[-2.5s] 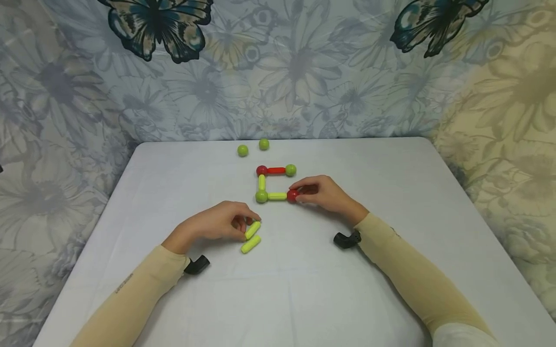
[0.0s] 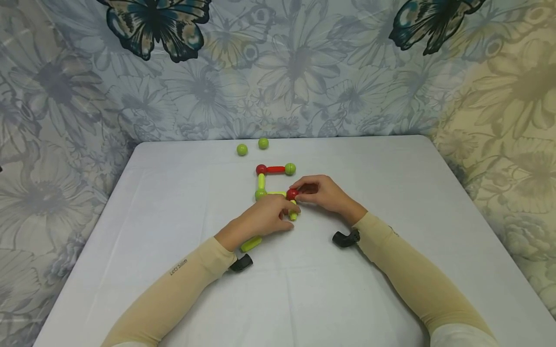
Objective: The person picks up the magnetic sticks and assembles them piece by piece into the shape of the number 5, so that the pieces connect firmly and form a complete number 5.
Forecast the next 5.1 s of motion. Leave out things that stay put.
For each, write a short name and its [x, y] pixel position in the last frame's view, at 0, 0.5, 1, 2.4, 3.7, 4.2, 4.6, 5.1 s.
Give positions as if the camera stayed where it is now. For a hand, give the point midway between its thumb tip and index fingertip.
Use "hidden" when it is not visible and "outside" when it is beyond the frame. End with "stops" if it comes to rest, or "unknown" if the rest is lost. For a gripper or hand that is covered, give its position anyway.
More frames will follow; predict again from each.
green magnetic ball: [242, 149] [242, 149] [242, 149] [244, 157] [274, 196] [288, 213] [294, 221] [296, 222]
left hand: [303, 219] [299, 214] [269, 193] [251, 155] [283, 198] [296, 214] [302, 223] [305, 221]

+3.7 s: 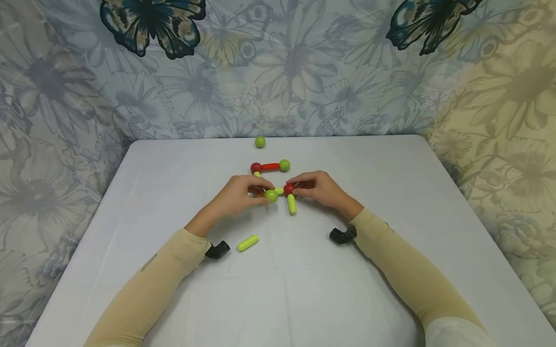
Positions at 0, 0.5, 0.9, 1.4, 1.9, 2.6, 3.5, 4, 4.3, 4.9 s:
yellow-green magnetic stick: [248, 243] [248, 243] [248, 243] [248, 243] [248, 243] [248, 243] [263, 224] [271, 220] [276, 220] [276, 221]
green magnetic ball: [271, 196] [286, 212] [292, 221] stops
left hand: [280, 197] [293, 213] [299, 222] [302, 221] [302, 219] [262, 237] [272, 226] [282, 221] [285, 221] [282, 207]
right hand: [297, 188] [298, 188] [297, 189] [297, 188] [297, 188] [303, 209] [300, 220] stops

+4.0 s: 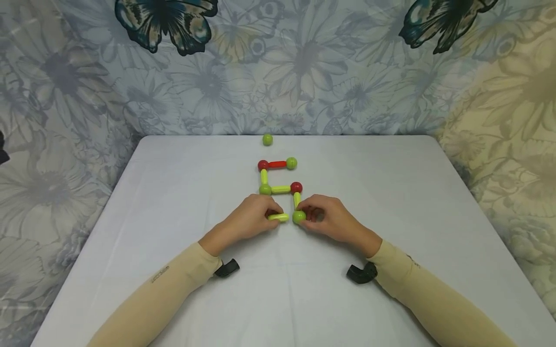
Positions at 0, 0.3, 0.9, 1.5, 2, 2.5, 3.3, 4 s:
green magnetic ball: [268, 140] [268, 140] [268, 140] [268, 140] [269, 139] [266, 143] [266, 162] [261, 212]
left hand: [288, 219] [292, 219] [289, 205] [269, 135] [276, 139] [274, 141] [275, 163] [271, 214]

